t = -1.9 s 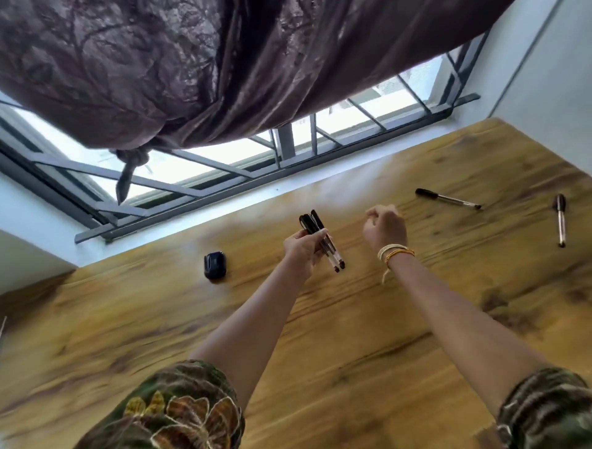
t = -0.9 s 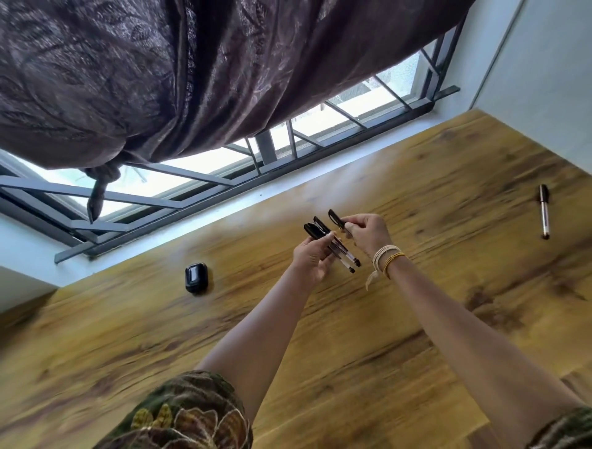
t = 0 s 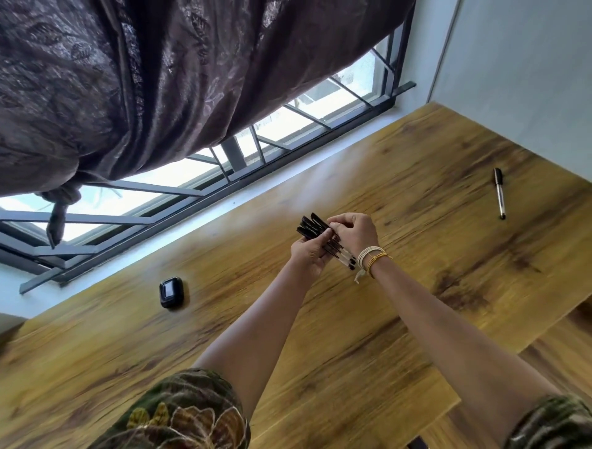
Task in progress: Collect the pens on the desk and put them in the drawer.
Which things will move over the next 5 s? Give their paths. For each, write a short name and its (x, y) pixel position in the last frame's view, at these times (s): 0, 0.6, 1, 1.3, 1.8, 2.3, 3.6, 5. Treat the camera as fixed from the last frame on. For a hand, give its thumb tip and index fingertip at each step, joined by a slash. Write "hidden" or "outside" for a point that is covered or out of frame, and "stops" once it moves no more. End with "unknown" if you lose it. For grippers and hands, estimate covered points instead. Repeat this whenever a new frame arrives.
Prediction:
bunch of black-capped pens: (327, 242) (358, 241) (360, 242) (361, 243) (332, 276) (284, 356) outside outside
clear pen with black cap: (500, 193) (500, 193) (492, 190) (480, 193) (348, 246) (295, 336) hidden hidden
left hand: (334, 235)/(331, 234) (359, 235)/(354, 235) (360, 236)/(352, 236) (361, 238)/(353, 238) (335, 266)/(332, 265) (292, 337)/(294, 328) outside outside
right hand: (334, 223)/(330, 222) (453, 202)/(453, 195) (483, 201)/(492, 195) (479, 205)/(480, 196) (352, 256)/(351, 248) (302, 347)/(303, 339) outside outside

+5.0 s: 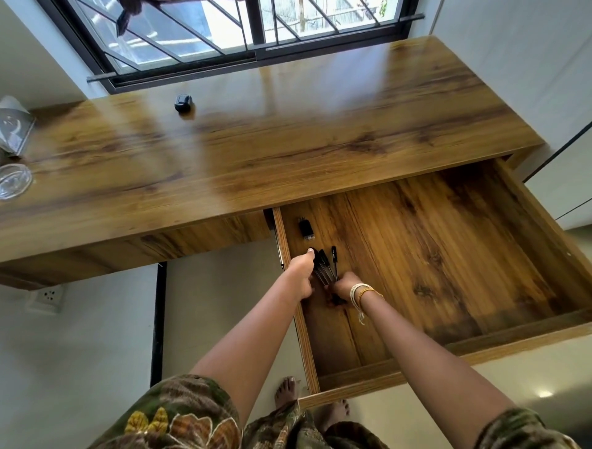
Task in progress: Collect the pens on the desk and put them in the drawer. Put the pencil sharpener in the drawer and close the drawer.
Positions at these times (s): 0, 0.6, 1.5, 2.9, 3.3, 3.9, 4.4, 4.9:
black pencil sharpener: (183, 104) (183, 104) (183, 104) (183, 104) (182, 103) (195, 138) (209, 194) (259, 248)
left hand: (313, 251)/(308, 263) (307, 248)/(308, 262) (228, 214)/(229, 208) (177, 151)/(162, 130) (179, 153)/(161, 124) (169, 175)/(157, 160) (195, 223)/(185, 199) (230, 249)/(220, 232)
right hand: (325, 287)/(329, 290) (344, 288)/(344, 284) (279, 216)/(275, 218) (171, 110)/(185, 88) (173, 110)/(187, 99) (191, 134)/(197, 128) (204, 189)/(214, 185) (258, 245)/(267, 240)

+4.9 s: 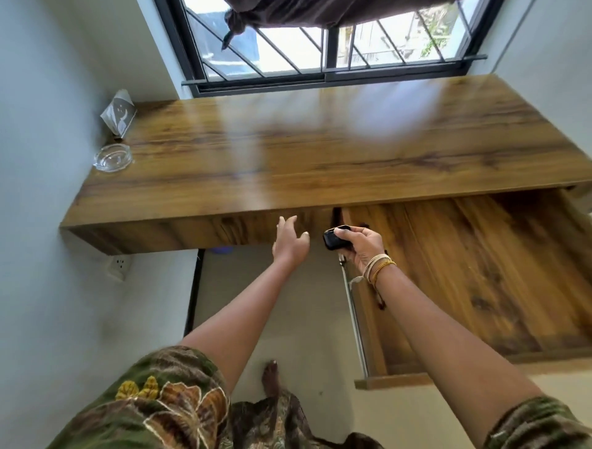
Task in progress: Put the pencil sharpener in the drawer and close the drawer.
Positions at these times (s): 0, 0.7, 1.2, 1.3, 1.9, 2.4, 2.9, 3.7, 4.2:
black pencil sharpener: (338, 238) (409, 315) (403, 330) (405, 330) (409, 335) stops
wooden desk drawer: (476, 282) (476, 282) (476, 282) (476, 282) (476, 282) (476, 282) (478, 264) (451, 233) (445, 222)
left hand: (309, 236)/(298, 221) (380, 326)/(352, 302) (378, 326)/(357, 306) (377, 326)/(353, 305) (411, 361)/(380, 336) (432, 424)/(406, 381) (420, 388)/(412, 389) (384, 293)/(378, 289) (371, 235)/(367, 237)
right hand: (337, 235)/(345, 232) (401, 306)/(414, 307) (398, 322)/(410, 325) (401, 323)/(411, 324) (440, 346)/(446, 348) (470, 391)/(467, 371) (480, 356)/(467, 358) (436, 269)/(426, 277) (420, 211)/(416, 222)

